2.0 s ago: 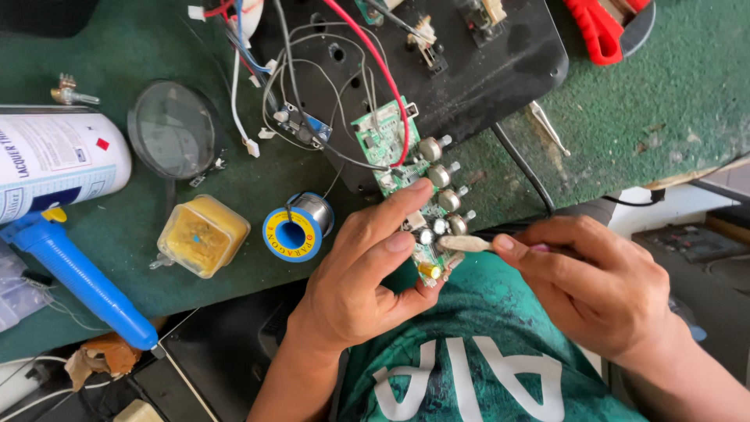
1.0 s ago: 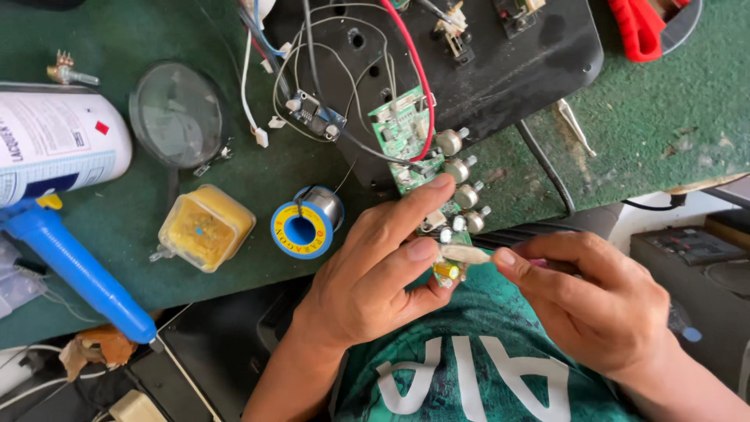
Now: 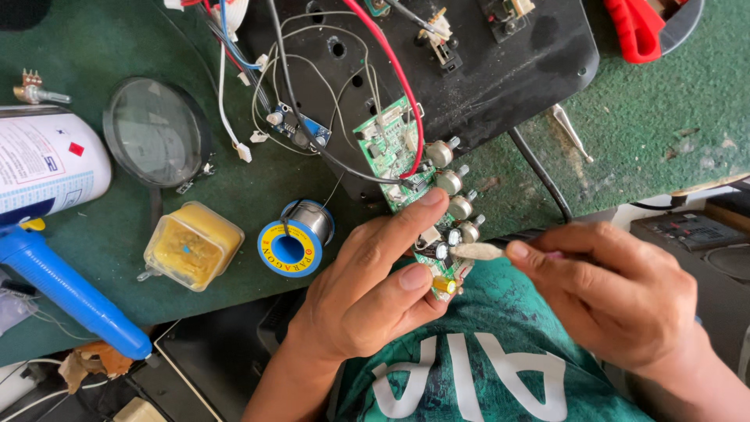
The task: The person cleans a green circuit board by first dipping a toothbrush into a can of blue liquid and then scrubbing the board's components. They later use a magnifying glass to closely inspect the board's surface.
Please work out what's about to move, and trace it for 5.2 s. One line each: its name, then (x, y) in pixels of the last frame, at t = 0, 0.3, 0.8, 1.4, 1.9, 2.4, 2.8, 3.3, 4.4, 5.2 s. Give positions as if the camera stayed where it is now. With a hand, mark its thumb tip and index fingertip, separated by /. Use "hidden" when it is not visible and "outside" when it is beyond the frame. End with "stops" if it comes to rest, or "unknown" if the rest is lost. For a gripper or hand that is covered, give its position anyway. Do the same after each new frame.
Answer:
green circuit board with knobs: (415, 195) (412, 193) (408, 195) (414, 193) (411, 192) (411, 195) (423, 197) (436, 203) (424, 212) (411, 241)
pink and white toothbrush: (553, 254) (538, 271) (538, 258) (574, 263) (571, 270) (551, 284) (551, 284) (562, 273) (548, 266) (549, 275)
left hand: (442, 273)/(421, 269) (447, 275)/(419, 267) (443, 273)/(415, 271) (448, 281)/(419, 271) (441, 277)/(421, 272) (445, 271)/(418, 269) (447, 271)/(409, 280) (466, 290)/(425, 282) (468, 300)/(442, 307) (431, 352)/(452, 271)
right hand: (527, 263)/(512, 258) (519, 271)/(501, 263) (514, 265)/(499, 261) (547, 261)/(549, 258) (537, 272)/(547, 262) (529, 284)/(538, 252) (497, 277)/(496, 259) (509, 277)/(504, 257) (510, 279)/(493, 254) (489, 321)/(491, 254)

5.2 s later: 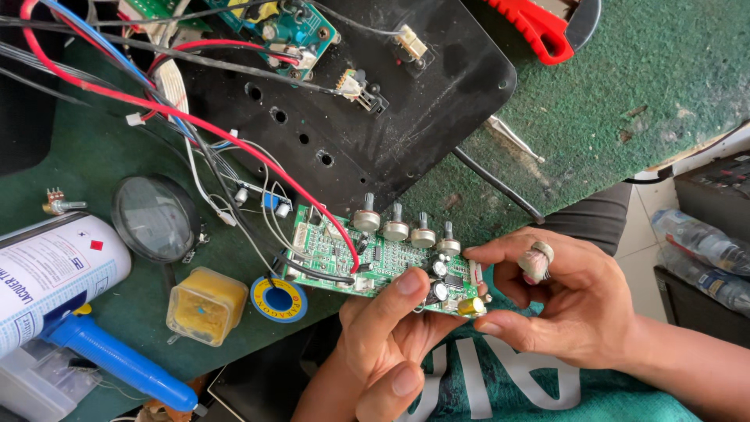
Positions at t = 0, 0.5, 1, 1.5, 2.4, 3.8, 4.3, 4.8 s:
green circuit board with knobs: (384, 260) (384, 265) (380, 270) (379, 270) (385, 251) (375, 224) (380, 230) (382, 228)
pink and white toothbrush: (533, 267) (542, 269) (553, 289) (549, 287) (526, 266) (553, 257) stops
left hand: (413, 369)/(420, 285) (414, 382)/(417, 297) (406, 374)/(403, 319) (424, 348)/(398, 332) (480, 304)/(400, 328) (461, 279)/(400, 308) (460, 290)/(402, 312) (466, 290)/(411, 317)
right hand: (481, 325)/(473, 256) (480, 325)/(475, 257) (482, 333)/(485, 266) (484, 343)/(480, 270) (476, 336)/(475, 267) (533, 267)/(507, 246) (524, 279)/(506, 258) (536, 276)/(517, 255)

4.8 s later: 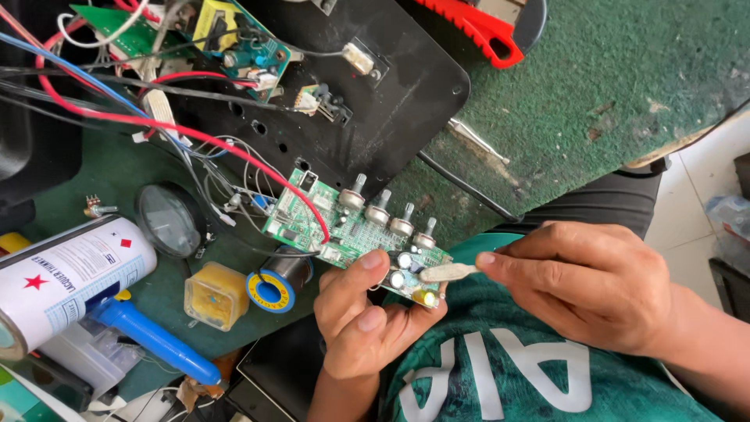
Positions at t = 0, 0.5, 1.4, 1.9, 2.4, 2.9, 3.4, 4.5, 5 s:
green circuit board with knobs: (356, 237) (361, 244) (362, 239) (361, 243) (362, 251) (375, 256) (371, 265) (365, 274) (368, 271)
pink and white toothbrush: (516, 264) (519, 274) (529, 264) (559, 251) (508, 297) (519, 281) (519, 284) (521, 284) (524, 280)
left hand: (441, 294)/(371, 320) (439, 307)/(365, 322) (446, 289)/(376, 325) (444, 279)/(375, 332) (443, 298)/(376, 344) (416, 338)/(399, 286) (425, 320)/(376, 365) (395, 362)/(390, 299) (393, 354)/(394, 299)
right hand: (503, 283)/(485, 263) (502, 287)/(483, 269) (508, 271)/(495, 253) (525, 275)/(537, 246) (455, 318)/(458, 261) (469, 316)/(467, 261) stops

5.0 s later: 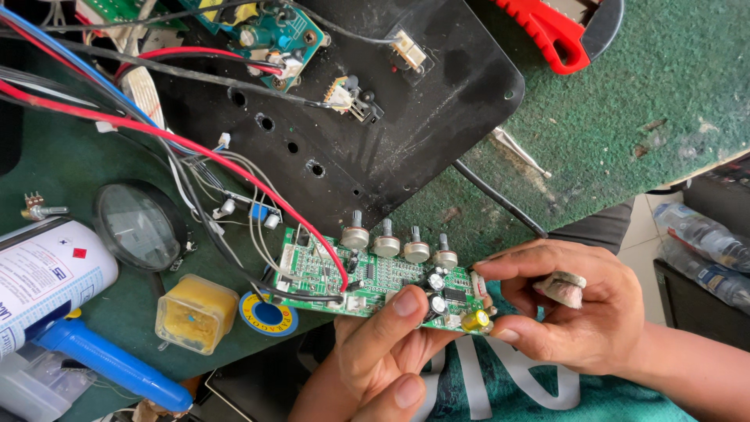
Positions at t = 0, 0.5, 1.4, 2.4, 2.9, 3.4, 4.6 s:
green circuit board with knobs: (381, 279) (379, 276) (386, 276) (365, 271) (368, 277) (369, 278) (388, 271)
pink and white toothbrush: (554, 288) (539, 286) (535, 281) (544, 312) (553, 306) (560, 297) (578, 281)
left hand: (416, 375)/(421, 315) (478, 315)/(378, 367) (476, 311)/(381, 360) (449, 326)/(387, 383) (452, 330)/(400, 397) (429, 360)/(404, 401) (369, 342)/(340, 383)
right hand: (495, 329)/(484, 269) (490, 339)/(484, 281) (488, 344)/(485, 284) (467, 357)/(492, 294) (475, 350)/(489, 289) (481, 350)/(498, 293) (492, 317)/(511, 281)

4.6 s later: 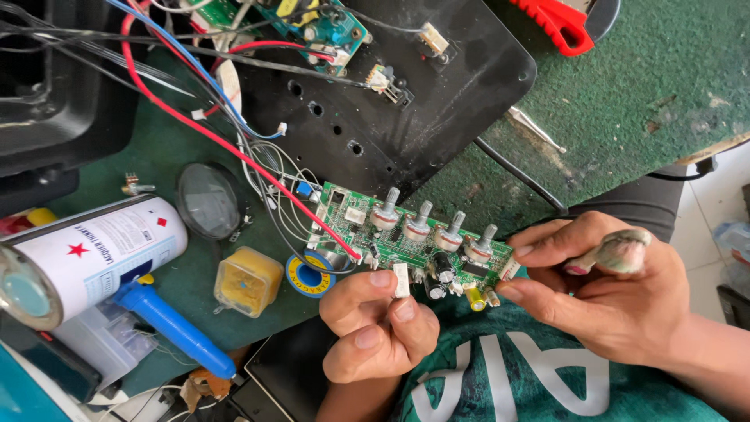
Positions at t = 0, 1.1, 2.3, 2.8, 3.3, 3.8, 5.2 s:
green circuit board with knobs: (412, 244) (419, 226) (366, 245) (368, 255) (376, 269) stops
pink and white toothbrush: (595, 258) (590, 226) (539, 222) (526, 263) (565, 265) (575, 250) (578, 235)
left hand: (393, 306)/(367, 333) (406, 275)/(316, 326) (411, 300)/(327, 205) (424, 291)/(337, 211) (425, 300)/(340, 223) (430, 297)/(341, 219) (440, 294)/(397, 222)
right hand: (511, 295)/(530, 259) (515, 269)/(538, 240) (478, 266)/(481, 235) (483, 307)/(449, 255) (494, 304)/(489, 242) (497, 294)/(486, 232) (491, 284)/(480, 228)

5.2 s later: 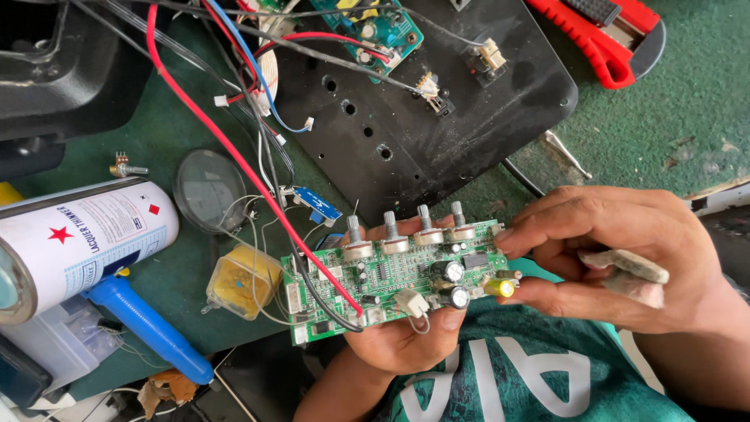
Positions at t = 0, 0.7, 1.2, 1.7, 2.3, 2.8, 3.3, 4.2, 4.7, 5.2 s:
green circuit board with knobs: (396, 277) (403, 292) (407, 294) (396, 282) (427, 243) (408, 177) (402, 207) (390, 269) (362, 240) (356, 224)
pink and white toothbrush: (600, 260) (610, 254) (613, 253) (608, 254) (677, 30) (679, 57) stops
black magnifying glass: (210, 191) (210, 191) (210, 191) (210, 191) (210, 191) (210, 191) (201, 210) outside (486, 276) (481, 285)
left hand: (461, 308)/(419, 232) (480, 329)/(484, 292) (478, 342)/(493, 300) (462, 304)/(447, 241) (475, 297)/(426, 224) (453, 246)/(453, 215) (445, 286)/(438, 291) (439, 302)/(334, 227) (436, 270)/(318, 207) (415, 242)/(301, 191)
right hand: (517, 302)/(509, 245) (514, 301)/(505, 245) (517, 305)/(512, 247) (513, 304)/(509, 249) (675, 61)/outside (219, 302)/(224, 333) (202, 226)/(194, 227) outside (561, 298)/(566, 261) (553, 285)/(527, 250)

